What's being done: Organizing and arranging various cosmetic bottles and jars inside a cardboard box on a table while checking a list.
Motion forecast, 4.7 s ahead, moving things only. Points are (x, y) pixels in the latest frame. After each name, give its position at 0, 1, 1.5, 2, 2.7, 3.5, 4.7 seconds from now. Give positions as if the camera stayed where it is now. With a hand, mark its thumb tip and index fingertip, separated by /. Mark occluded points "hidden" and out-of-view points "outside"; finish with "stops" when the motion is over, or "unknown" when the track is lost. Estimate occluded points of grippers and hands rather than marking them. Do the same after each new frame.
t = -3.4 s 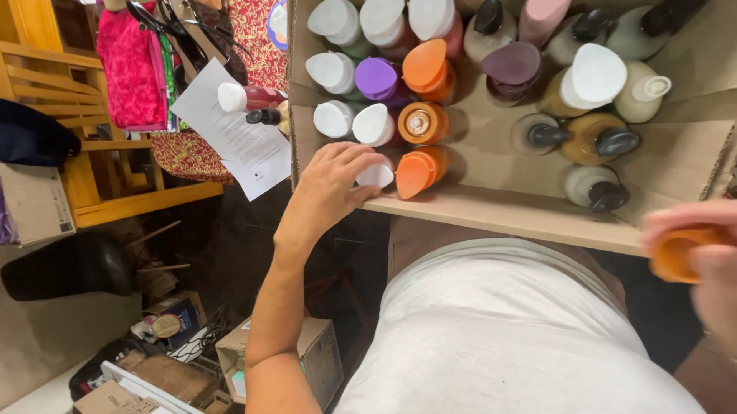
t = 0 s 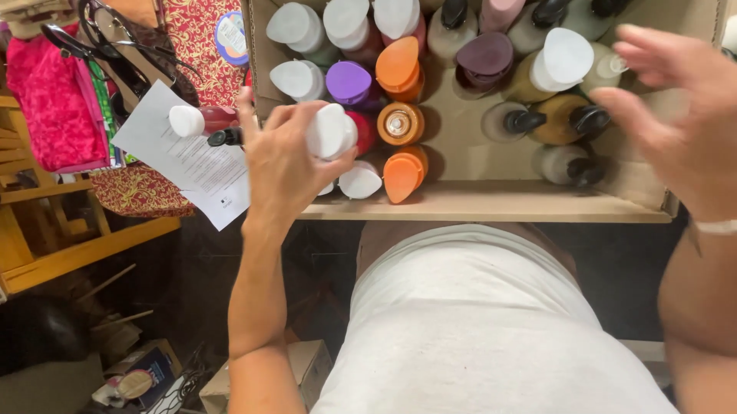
red bottle with white cap: (342, 131) (82, 253) (77, 240) (108, 227) (266, 278) (485, 166) (453, 177)
yellow bottle with white cap: (548, 67) (439, 129) (363, 119) (347, 133) (356, 123) stops
left hand: (354, 150)/(324, 109) (32, 289)/outside (44, 266)/(25, 231) (84, 244)/(61, 216) (242, 327)/(196, 250) (477, 188)/(484, 155) (440, 181)/(440, 171)
right hand: (602, 103)/(632, 39) (439, 184)/(461, 96) (362, 142)/(381, 83) (346, 153)/(350, 121) (310, 283)/(308, 214) (531, 214)/(537, 176) (519, 5)/outside

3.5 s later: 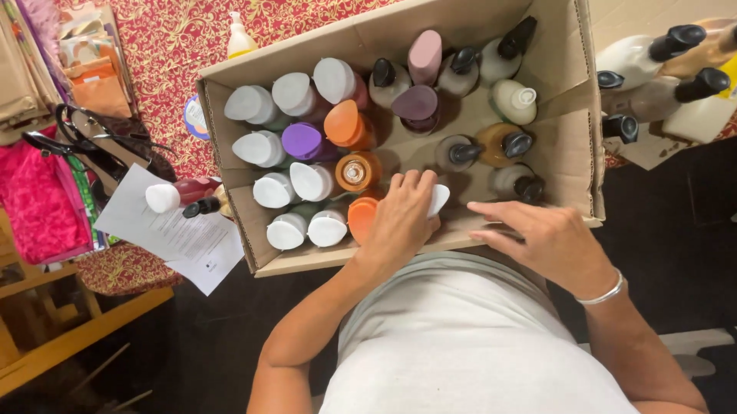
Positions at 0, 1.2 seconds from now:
red bottle with white cap: (433, 200) (397, 219)
left hand: (430, 220)/(428, 191) (387, 224)/(386, 215)
right hand: (475, 239)/(472, 205) (433, 61)/(421, 50)

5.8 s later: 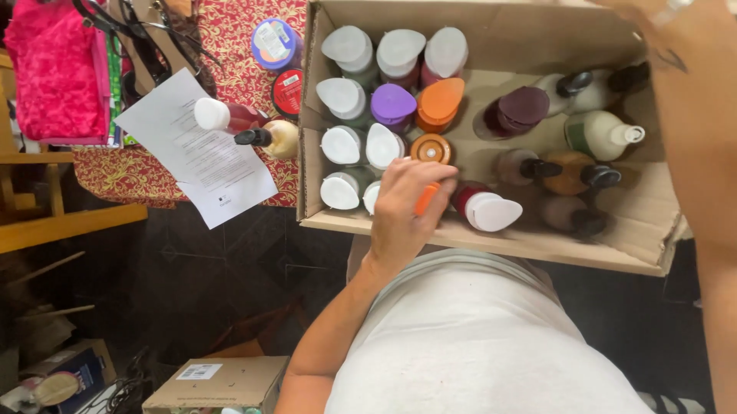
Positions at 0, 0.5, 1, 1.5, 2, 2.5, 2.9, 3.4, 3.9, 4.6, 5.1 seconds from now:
red bottle with white cap: (484, 207) (484, 207) (484, 207) (484, 207) (494, 207) (500, 196) (496, 128) (481, 111) stops
dark plum bottle: (514, 113) (514, 113) (502, 109) (505, 85) (490, 57) stops
left hand: (450, 185)/(452, 175) (502, 170)/(527, 128) (499, 122)/(522, 75) (508, 53)/(532, 21) (500, 236)/(504, 198) (490, 201)/(509, 182) (472, 137)/(501, 116) (496, 163)/(510, 136) (508, 149)/(503, 141) (723, 338)/(728, 332) unknown

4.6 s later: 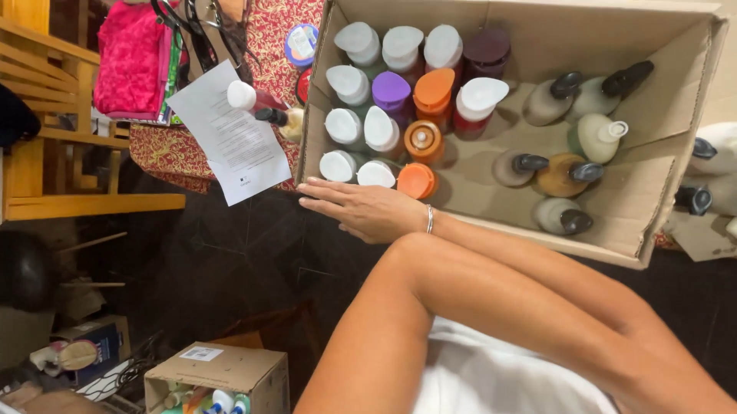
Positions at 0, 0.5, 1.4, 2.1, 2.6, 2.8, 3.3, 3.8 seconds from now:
right hand: (343, 225)/(302, 203) (361, 234)/(331, 202) (375, 268)/(361, 269) (381, 270)/(369, 274) (385, 275)/(377, 279) (384, 274)/(374, 277) (386, 271)/(375, 275) (385, 265)/(372, 270)

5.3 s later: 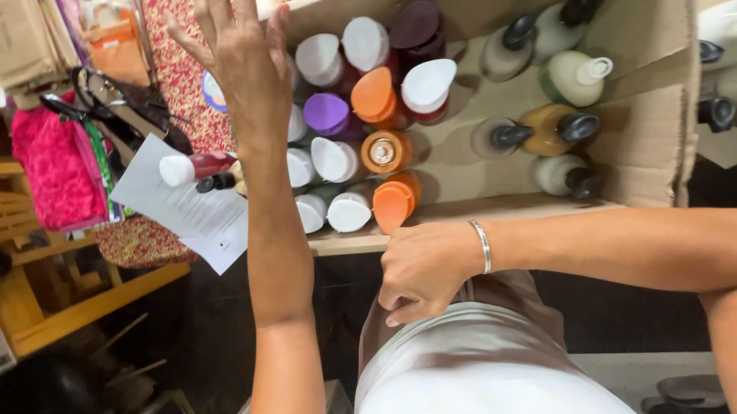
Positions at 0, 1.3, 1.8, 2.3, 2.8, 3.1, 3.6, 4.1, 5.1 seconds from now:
red bottle with white cap: (427, 92) (433, 95) (458, 97) (445, 92) stops
small taupe bottle with black pump: (499, 137) (499, 137) (499, 137) (499, 137) (499, 137) (505, 141) (515, 147) (491, 75) (489, 71)
amber bottle with black pump: (557, 129) (557, 129) (557, 129) (557, 129) (557, 129) (557, 129) (557, 129) (557, 129) (573, 142)
left hand: (288, 10)/outside (274, 39)/(240, 41) (445, 125)/(454, 66) (469, 101)/(499, 45) (587, 132)/(600, 133) (577, 159)/(601, 104) (500, 156)/(504, 135) (483, 73)/(493, 62) (570, 144)/(585, 117)
right hand: (392, 321)/(421, 293) (433, 110)/(428, 69) (593, 152)/(596, 111) (590, 229)/(608, 232) (594, 219)/(610, 229) (607, 218)/(622, 229) (623, 220)/(627, 232) (612, 214)/(621, 224) (600, 207)/(617, 223)

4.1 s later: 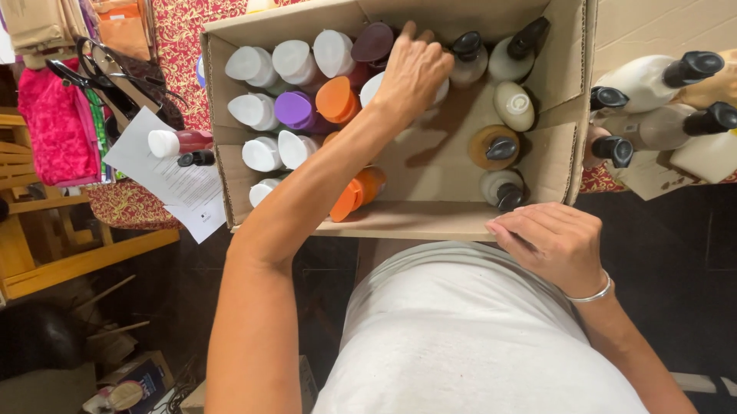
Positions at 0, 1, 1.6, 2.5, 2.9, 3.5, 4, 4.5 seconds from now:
amber bottle with black pump: (495, 147) (500, 156) (406, 151) (396, 147) stops
cream pump bottle with green label: (514, 106) (514, 106) (514, 106) (481, 122) (493, 137) (121, 86) (92, 223) (180, 191)
left hand: (431, 85)/(438, 76) (495, 157)/(504, 135) (392, 131)/(398, 139) (466, 144)/(471, 100) (503, 173)/(475, 147) (185, 103)/(130, 43) (135, 219)/(126, 203) (204, 181)/(194, 194)
right hand: (492, 219)/(499, 228) (485, 212)/(499, 228) (490, 214)/(503, 228) (491, 219)/(504, 228) (496, 222)/(502, 232) (494, 221)/(495, 223) (502, 186)/(501, 186) (398, 182)/(400, 180)

